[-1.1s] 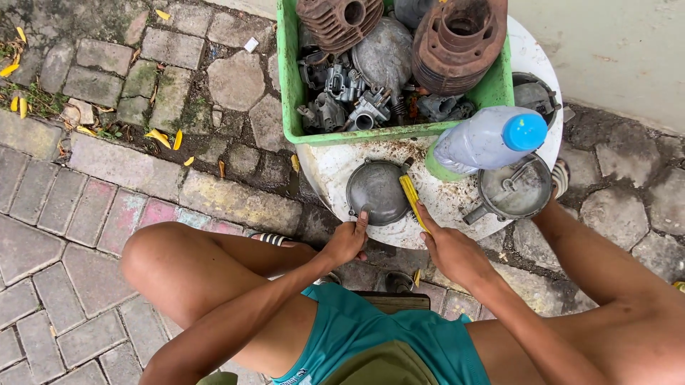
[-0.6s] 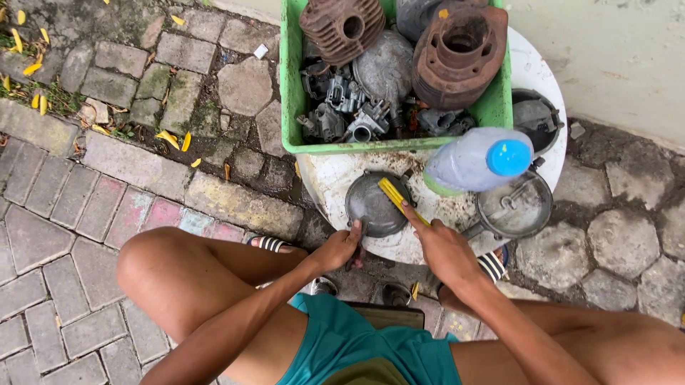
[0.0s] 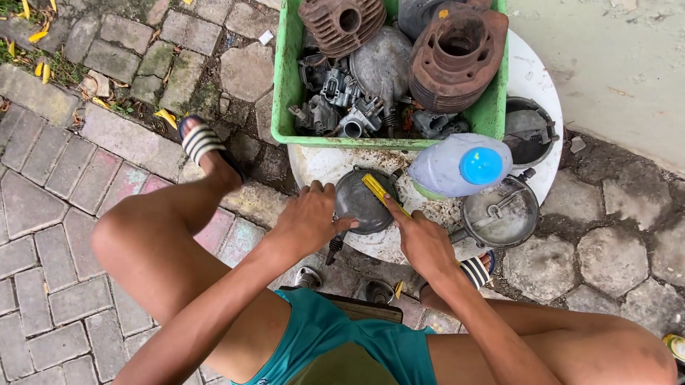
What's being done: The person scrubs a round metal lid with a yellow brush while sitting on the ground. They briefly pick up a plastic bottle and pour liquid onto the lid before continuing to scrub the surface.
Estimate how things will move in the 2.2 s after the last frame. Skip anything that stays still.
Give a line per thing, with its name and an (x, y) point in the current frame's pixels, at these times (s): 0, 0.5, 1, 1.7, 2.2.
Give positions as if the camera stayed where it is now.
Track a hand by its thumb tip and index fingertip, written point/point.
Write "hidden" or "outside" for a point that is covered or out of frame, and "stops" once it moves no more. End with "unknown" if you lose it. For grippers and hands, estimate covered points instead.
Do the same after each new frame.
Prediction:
yellow brush: (384, 197) (372, 205) (376, 182) (366, 180) (365, 202)
left hand: (353, 222)/(327, 200) (354, 233)/(334, 177) (340, 234)/(327, 190) (336, 236)/(325, 237) (341, 232)/(326, 233)
right hand: (404, 227)/(389, 205) (382, 230)/(373, 201) (383, 208)/(378, 178) (384, 203)/(369, 182) (378, 228)/(368, 209)

